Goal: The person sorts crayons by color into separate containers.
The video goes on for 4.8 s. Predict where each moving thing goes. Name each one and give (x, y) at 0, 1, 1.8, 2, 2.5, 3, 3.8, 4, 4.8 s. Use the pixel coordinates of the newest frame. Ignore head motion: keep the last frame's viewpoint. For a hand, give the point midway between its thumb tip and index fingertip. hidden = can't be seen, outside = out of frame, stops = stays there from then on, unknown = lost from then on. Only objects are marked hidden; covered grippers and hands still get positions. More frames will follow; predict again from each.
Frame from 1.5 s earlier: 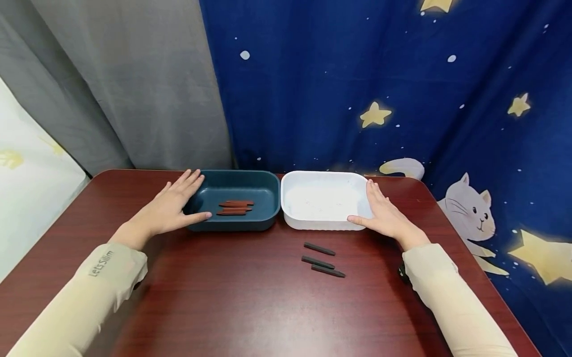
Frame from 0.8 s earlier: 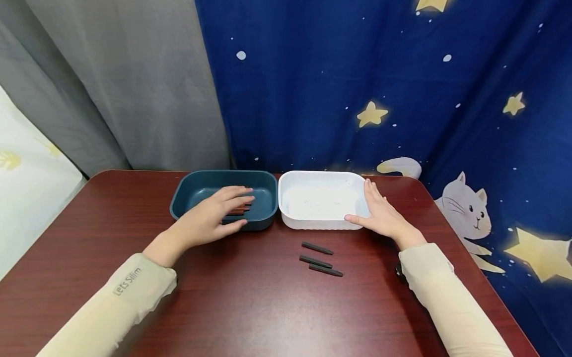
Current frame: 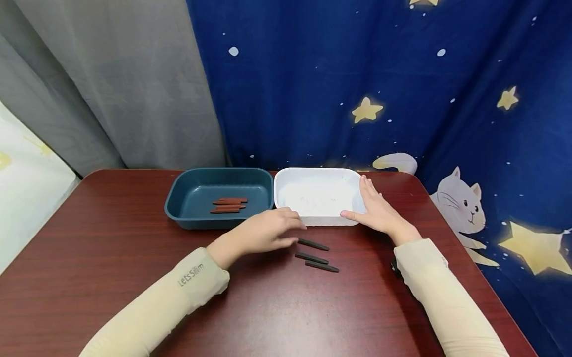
black crayon: (313, 245) (319, 247) (317, 246) (317, 248) (317, 242) (313, 223) (314, 204) (315, 204) (314, 211)
left hand: (296, 235) (312, 249) (304, 247) (304, 249) (308, 243) (305, 223) (306, 205) stops

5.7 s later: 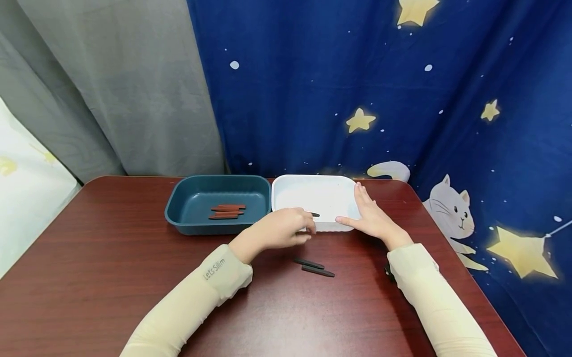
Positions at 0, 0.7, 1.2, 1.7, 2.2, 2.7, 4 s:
black crayon: (308, 264) (311, 265) (312, 264) (311, 263) (310, 262) (305, 256) (310, 222)
left hand: (307, 236) (302, 262) (299, 264) (297, 263) (297, 262) (291, 255) (297, 220)

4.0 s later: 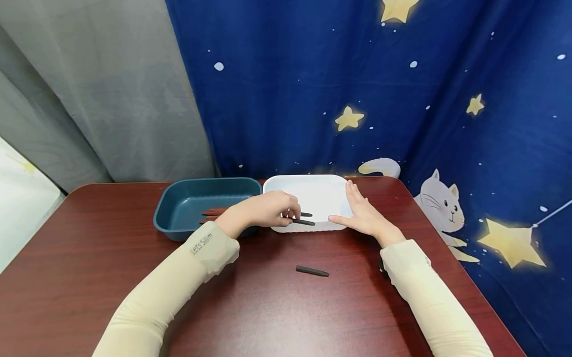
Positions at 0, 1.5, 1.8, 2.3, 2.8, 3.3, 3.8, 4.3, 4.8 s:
black crayon: (301, 222) (305, 206) (302, 210) stops
left hand: (289, 221) (295, 206) (292, 207) (294, 208) (304, 223) (307, 249) (305, 272) (305, 275) (304, 269)

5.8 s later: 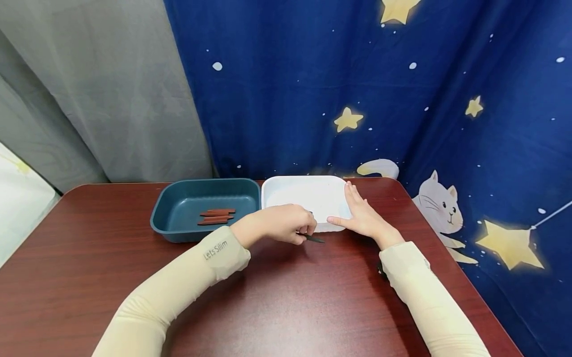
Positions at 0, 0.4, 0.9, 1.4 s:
black crayon: (310, 238) (309, 223) (306, 205) (304, 201)
left hand: (299, 240) (297, 223) (295, 206) (294, 201)

